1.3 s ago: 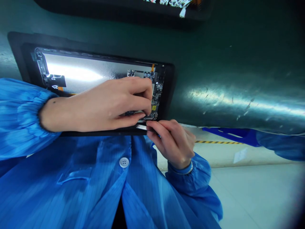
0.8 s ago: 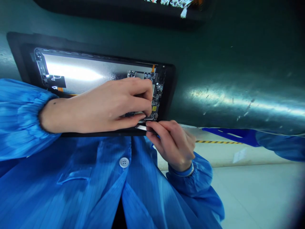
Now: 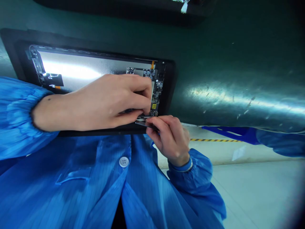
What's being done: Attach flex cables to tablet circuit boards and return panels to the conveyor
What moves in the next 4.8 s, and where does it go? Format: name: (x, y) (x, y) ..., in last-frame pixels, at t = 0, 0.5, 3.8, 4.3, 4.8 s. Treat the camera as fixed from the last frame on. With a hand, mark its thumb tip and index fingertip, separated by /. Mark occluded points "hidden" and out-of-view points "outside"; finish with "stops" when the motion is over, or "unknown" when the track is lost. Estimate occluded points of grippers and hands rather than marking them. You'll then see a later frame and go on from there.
tablet panel in black tray: hidden hidden (104, 69) (97, 79) (89, 91)

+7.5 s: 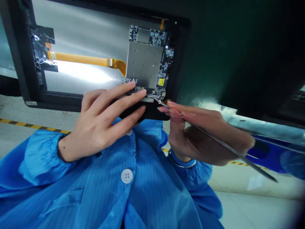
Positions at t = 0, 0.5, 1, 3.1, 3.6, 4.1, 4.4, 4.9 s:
metal tweezers: (214, 138) (190, 138) (280, 158) (168, 119) (166, 119) (163, 119) (162, 119) (159, 120)
left hand: (133, 124)/(145, 109) (134, 115)/(145, 112) (158, 84)/(144, 85) (134, 72)/(142, 82) (133, 73)/(147, 77) (130, 75)/(145, 76) (130, 73)/(143, 73) (133, 72)/(143, 74)
right hand: (158, 115)/(165, 116) (152, 114)/(158, 113) (145, 114)/(148, 104) (160, 99)/(156, 102) unknown

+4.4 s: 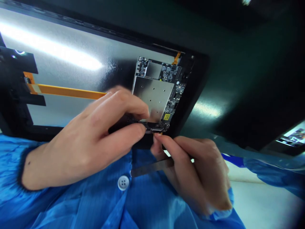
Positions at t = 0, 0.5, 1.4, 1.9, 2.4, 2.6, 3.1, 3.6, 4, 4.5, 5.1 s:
metal tweezers: (162, 165) (159, 165) (161, 159) (162, 160) (159, 160) (157, 163) (161, 156) (184, 177) (177, 159) (193, 128) (218, 120)
left hand: (135, 120)/(149, 121) (139, 124)/(149, 120) (143, 138)/(142, 132) (141, 138)/(140, 131) (137, 135)/(141, 130) (142, 135)/(146, 128) (139, 133)/(145, 127) (136, 133)/(156, 122) (136, 136)/(163, 126) (132, 135)/(158, 127) (133, 136)/(160, 124)
right hand: (160, 141)/(156, 139) (159, 140)/(156, 139) (159, 138)/(156, 135) (159, 140)/(151, 135) (157, 134)/(158, 131) (157, 134)/(158, 131) (164, 133)/(156, 131) (176, 144)/(172, 142) (169, 131)/(175, 128) (171, 125)/(176, 127) (165, 124)/(196, 130)

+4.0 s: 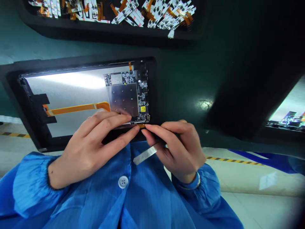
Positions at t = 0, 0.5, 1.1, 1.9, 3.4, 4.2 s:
metal tweezers: (152, 151) (162, 125) (174, 116) (171, 116) (171, 117) (172, 118)
left hand: (120, 136)/(137, 126) (119, 136)/(135, 127) (120, 137)/(136, 125) (137, 124)/(139, 120) (143, 123)/(142, 122) (128, 134)/(145, 126)
right hand: (147, 130)/(147, 127) (147, 125)/(149, 126) (138, 124)/(164, 126) (141, 124)/(167, 131) (156, 131)/(167, 133) (153, 129)/(165, 133)

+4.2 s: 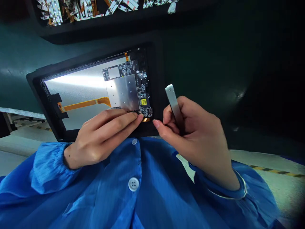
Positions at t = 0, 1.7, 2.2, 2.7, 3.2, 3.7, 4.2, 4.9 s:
right hand: (154, 124)/(167, 128) (148, 117)/(165, 122) unknown

